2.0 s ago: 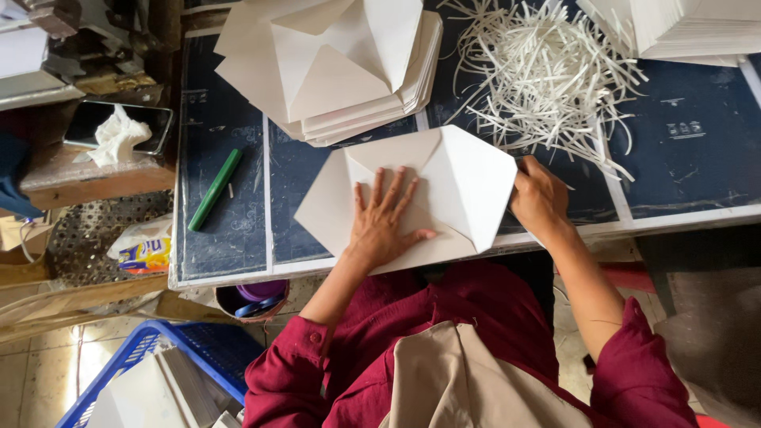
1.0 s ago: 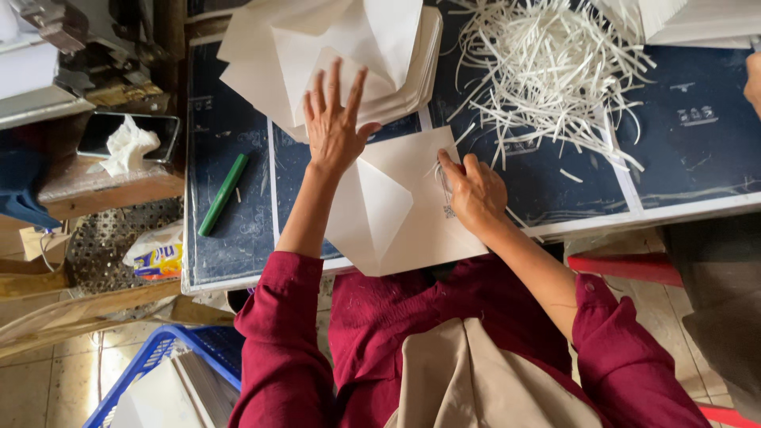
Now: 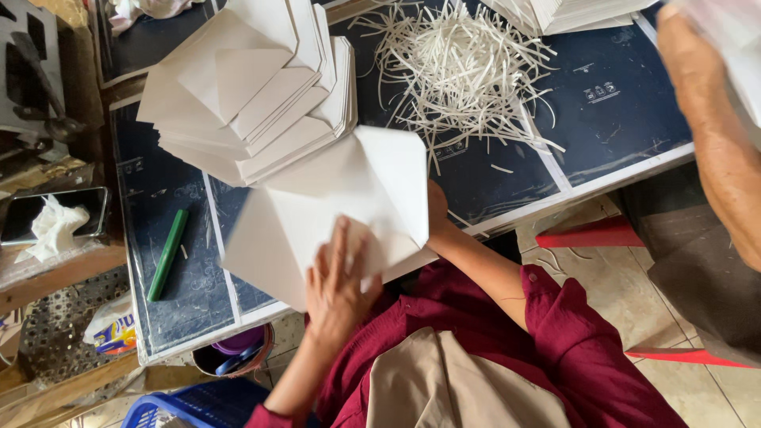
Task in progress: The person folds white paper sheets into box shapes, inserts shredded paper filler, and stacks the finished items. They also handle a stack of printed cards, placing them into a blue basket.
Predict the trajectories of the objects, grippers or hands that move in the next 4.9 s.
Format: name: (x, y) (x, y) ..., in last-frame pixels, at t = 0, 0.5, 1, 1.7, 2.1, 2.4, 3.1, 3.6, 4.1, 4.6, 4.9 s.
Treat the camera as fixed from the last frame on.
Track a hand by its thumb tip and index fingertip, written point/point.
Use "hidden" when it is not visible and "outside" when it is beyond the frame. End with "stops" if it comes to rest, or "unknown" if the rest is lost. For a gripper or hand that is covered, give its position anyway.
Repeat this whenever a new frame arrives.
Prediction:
white paper envelope: (333, 216) (330, 240) (315, 229) (314, 231) (314, 229) (315, 229) (333, 226) (339, 236) (351, 233) (381, 283) (381, 283)
white paper envelope: (220, 71) (220, 71) (220, 71) (220, 71) (220, 71) (220, 71) (220, 71) (220, 71) (237, 71) (354, 202) (349, 215)
left hand: (375, 276)/(365, 243) (391, 295)/(375, 266) (375, 287)/(357, 251) (365, 276)/(357, 252) (364, 275)/(354, 251) (366, 277)/(356, 252) (363, 275)/(332, 210) (380, 276)/(365, 219) (263, 101)/(216, 64) (341, 263)/(353, 238) (385, 271)/(362, 251)
right hand: (401, 198)/(391, 178) (410, 190)/(390, 172) (418, 201)/(389, 193) (448, 243)/(417, 245) (446, 236)/(415, 239) (453, 243)/(419, 247) (480, 163)/(461, 142) (410, 204)/(394, 183) (416, 207)/(398, 182) (434, 189)/(420, 170) (440, 175)/(420, 152)

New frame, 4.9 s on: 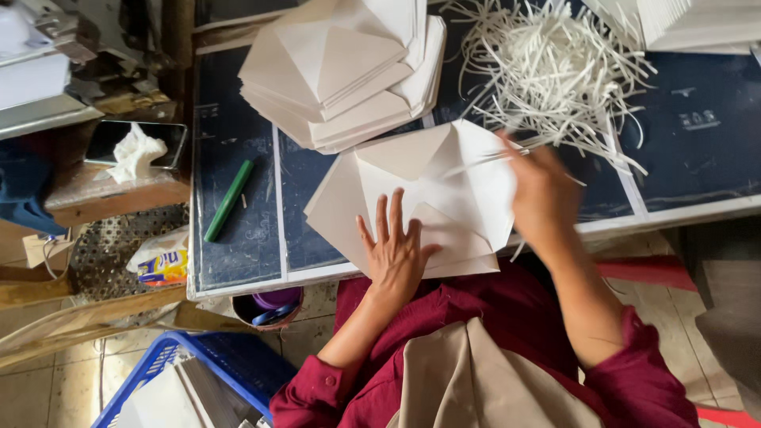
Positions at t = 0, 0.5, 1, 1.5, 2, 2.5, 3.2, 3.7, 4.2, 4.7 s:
white paper envelope: (413, 200) (410, 210) (397, 208) (410, 208) (404, 213) (413, 213) (441, 261) hidden hidden hidden
white paper envelope: (327, 42) (327, 42) (327, 42) (327, 42) (327, 42) (364, 75) (376, 193) (388, 205) (387, 204) (384, 199)
left hand: (437, 262)/(418, 237) (440, 266)/(428, 206) (409, 270)/(400, 209) (427, 274)/(417, 209) (407, 187)/(390, 145) (380, 149)/(369, 109) (390, 251)/(374, 242) (439, 254)/(423, 215) (437, 256)/(429, 222) (437, 255)/(432, 222)
right hand: (516, 178)/(502, 151) (485, 152)/(474, 133) (517, 259)/(481, 253) (548, 193)/(531, 166) (471, 214)/(453, 190) (474, 214)/(455, 189) (525, 187)/(514, 159) (461, 173)/(448, 152) (435, 156)/(420, 136) (428, 149)/(413, 127)

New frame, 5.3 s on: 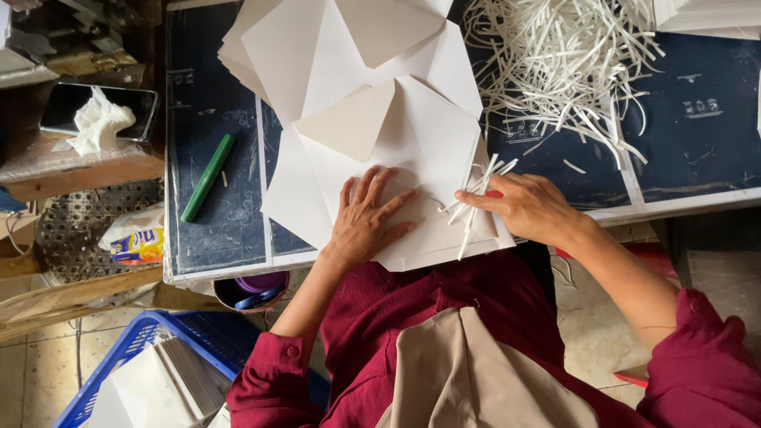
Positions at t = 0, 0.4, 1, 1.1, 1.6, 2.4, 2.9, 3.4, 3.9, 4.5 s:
white paper envelope: (375, 175) (376, 174) (403, 184) (399, 183) (406, 190) (457, 218) (486, 235) stops
white paper envelope: (345, 57) (345, 57) (345, 57) (345, 57) (389, 75) (417, 184) (393, 190) (391, 188) (426, 191) (390, 211)
small red hand tool: (492, 194) hidden hidden hidden hidden hidden hidden hidden (550, 144) (549, 159)
left hand: (416, 233)/(413, 200) (416, 236)/(417, 201) (448, 242)/(431, 179) (447, 240)/(431, 181) (372, 125)/(350, 113) (391, 225)/(408, 198) (421, 224)/(408, 200) (420, 224)/(407, 199) (399, 222)/(388, 194) (419, 255)/(410, 236)
right hand: (499, 203)/(464, 204) (492, 173)/(455, 165) (492, 166)/(484, 149) (470, 171)/(456, 148) (460, 177)/(446, 152) (481, 169)/(473, 159) (470, 147)/(459, 128) (491, 139)/(481, 117) (526, 148)/(549, 155) (553, 160)/(550, 139)

